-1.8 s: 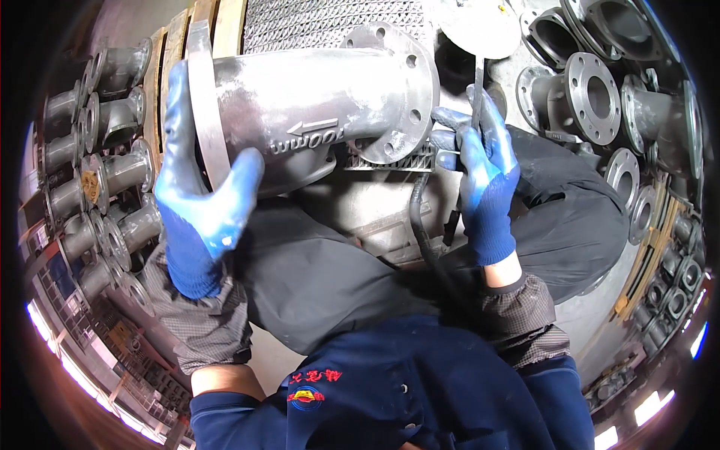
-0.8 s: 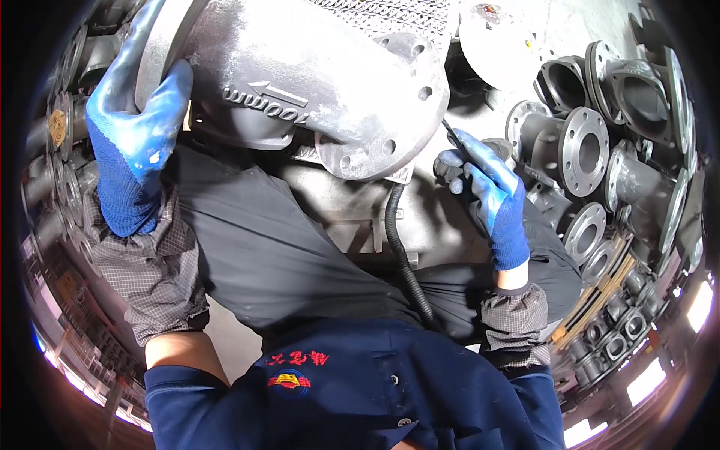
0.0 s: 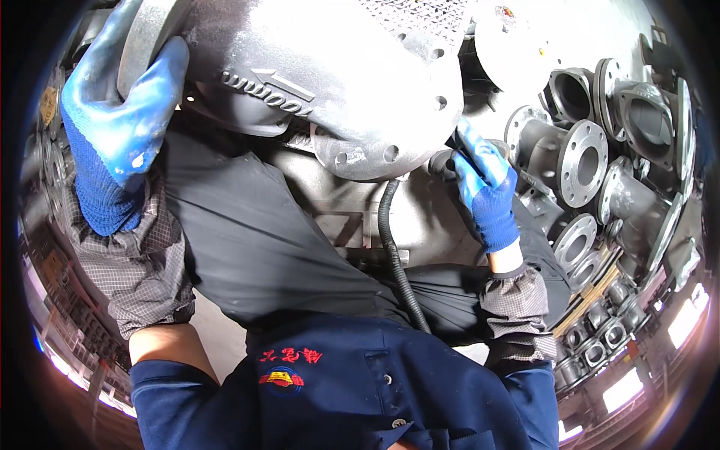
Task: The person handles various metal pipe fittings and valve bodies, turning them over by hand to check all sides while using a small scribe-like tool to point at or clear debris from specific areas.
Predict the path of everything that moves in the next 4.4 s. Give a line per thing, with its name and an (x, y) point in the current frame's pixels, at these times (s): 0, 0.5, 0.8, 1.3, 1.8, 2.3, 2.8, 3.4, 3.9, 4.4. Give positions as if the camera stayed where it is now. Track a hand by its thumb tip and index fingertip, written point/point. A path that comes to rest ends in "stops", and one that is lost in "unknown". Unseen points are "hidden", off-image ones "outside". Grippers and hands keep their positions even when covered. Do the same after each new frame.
grey flanged cast-iron valve body marked 100mm: (298, 65) (299, 69) (300, 68) (302, 67) (296, 68) (298, 69) (295, 70) (291, 72) (308, 59) (331, 69)
thin metal scraper tool: (470, 164) (472, 168) (473, 171) (473, 166) (473, 161) (473, 163) (509, 171) (462, 110) (440, 117) (467, 165)
left hand: (154, 49)/(143, 0) (149, 59)/(133, 12) (147, 60)/(134, 11) (154, 57)/(142, 12) (149, 60)/(138, 6) (154, 54)/outside (170, 73)/(171, 2) (172, 94)/(156, 35) (168, 54)/(173, 3) outside
right hand: (461, 157)/(462, 126) (483, 155)/(465, 120) (482, 165)/(467, 132) (483, 162)/(462, 131) (489, 163)/(473, 131) (487, 161)/(470, 131) (515, 136)/(500, 110) (475, 64)/(461, 35) (452, 64)/(443, 51) (496, 72)/(464, 50)

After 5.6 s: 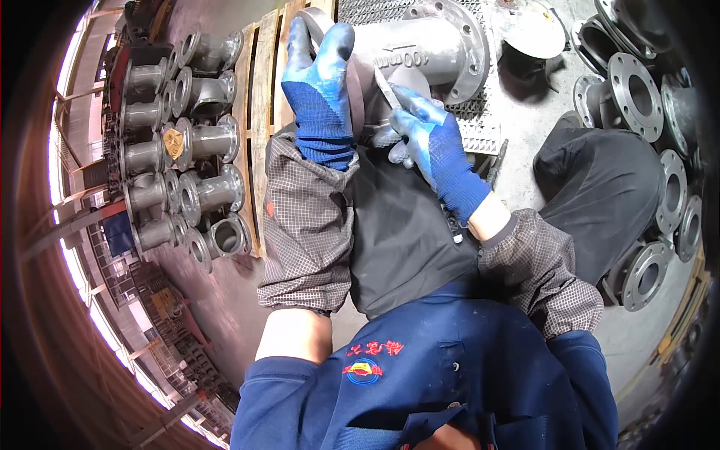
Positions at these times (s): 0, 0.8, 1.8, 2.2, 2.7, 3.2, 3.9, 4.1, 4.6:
grey flanged cast-iron valve body marked 100mm: (405, 62) (406, 63) (407, 61) (408, 63) (395, 65) (399, 64) (374, 46) (370, 46) (398, 49)
thin metal scraper tool: (414, 144) (410, 153) (401, 174) (404, 178) (436, 114) (529, 103) (497, 92) (504, 77) (509, 27)
left hand: (341, 32)/(333, 16) (358, 45)/(338, 19) (355, 27)/(348, 14) (348, 40)/(330, 17) (352, 32)/(318, 13) (337, 38)/(332, 18) (304, 49)/(300, 17) (291, 42)/(288, 26) (316, 50)/(331, 45)
right hand: (397, 114)/(392, 94) (388, 116)/(385, 97) (397, 88)/(394, 90) (397, 101)/(385, 96) (410, 53)/(434, 28) (526, 19)/(517, 19) (482, 33)/(465, 43) (487, 11)/(469, 26) (489, 7)/(476, 4)

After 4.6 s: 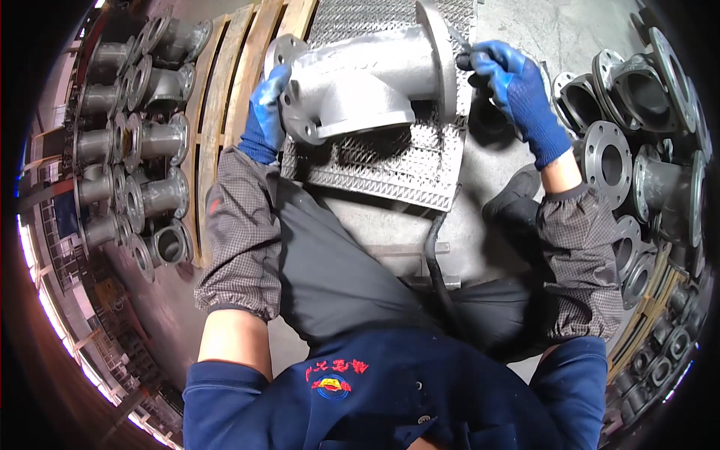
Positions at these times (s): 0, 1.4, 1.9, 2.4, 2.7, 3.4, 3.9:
grey flanged cast-iron valve body marked 100mm: (366, 81) (390, 80) (328, 132) (315, 142) (316, 144) (319, 136) (348, 101)
thin metal scraper tool: (495, 84) (497, 160) (458, 171) (446, 156) (453, 160) (457, 132) (458, 111)
left hand: (277, 71)/(295, 65) (284, 61)/(306, 57) (236, 123)/(233, 104) (209, 124)/(239, 109) (210, 122)/(242, 106) (218, 110)/(240, 100) (242, 73)/(258, 65)
right hand: (480, 59)/(466, 51) (479, 85)/(476, 81) (426, 106)/(427, 101) (400, 57)/(408, 66) (404, 55)/(412, 63) (388, 28)/(402, 37) (424, 13)/(427, 19)

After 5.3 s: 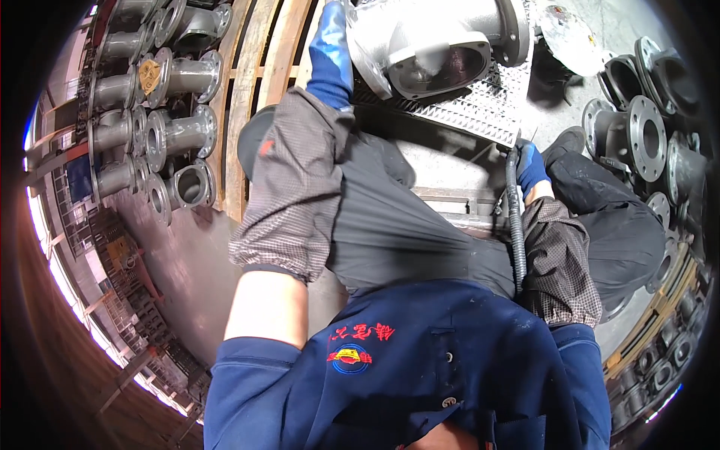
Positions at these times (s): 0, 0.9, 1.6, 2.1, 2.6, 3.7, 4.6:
grey flanged cast-iron valve body marked 100mm: (433, 40) (451, 55) (439, 30) (440, 32) (450, 32) (440, 43) (440, 42)
thin metal scraper tool: (506, 186) (529, 118) (548, 160) (561, 196) (548, 207) (589, 137) (583, 141)
left hand: (332, 19)/(342, 11) (362, 59)/(369, 48) (346, 3)/(375, 2) (349, 12)/(376, 9) (355, 9)/(376, 9) (339, 26)/(366, 23) (342, 20)/(364, 20)
right hand: (511, 145)/(505, 141) (539, 63)/(538, 43) (533, 42)/(536, 12) (582, 114)/(555, 119) (559, 155)/(531, 161) (588, 114)/(588, 98) (579, 107)/(578, 94)

